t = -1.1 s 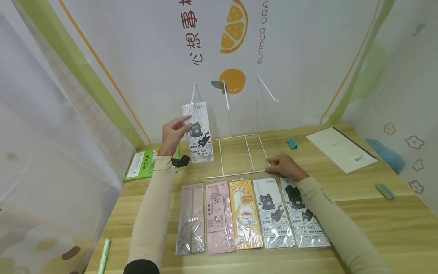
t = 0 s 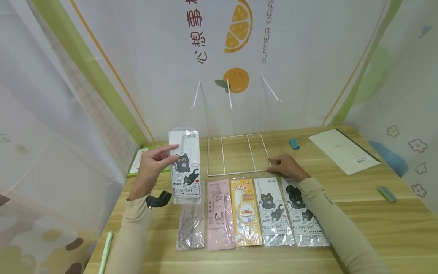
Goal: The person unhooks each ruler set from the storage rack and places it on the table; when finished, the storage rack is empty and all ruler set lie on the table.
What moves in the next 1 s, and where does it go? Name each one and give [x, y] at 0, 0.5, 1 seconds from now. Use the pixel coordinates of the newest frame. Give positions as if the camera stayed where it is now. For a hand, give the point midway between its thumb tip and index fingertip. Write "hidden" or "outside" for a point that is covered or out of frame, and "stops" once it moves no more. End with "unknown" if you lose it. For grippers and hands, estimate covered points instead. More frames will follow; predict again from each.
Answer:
white ruler set with black cats: [185, 165] [163, 216] [164, 216]
left hand: [177, 152] [162, 197] [163, 199]

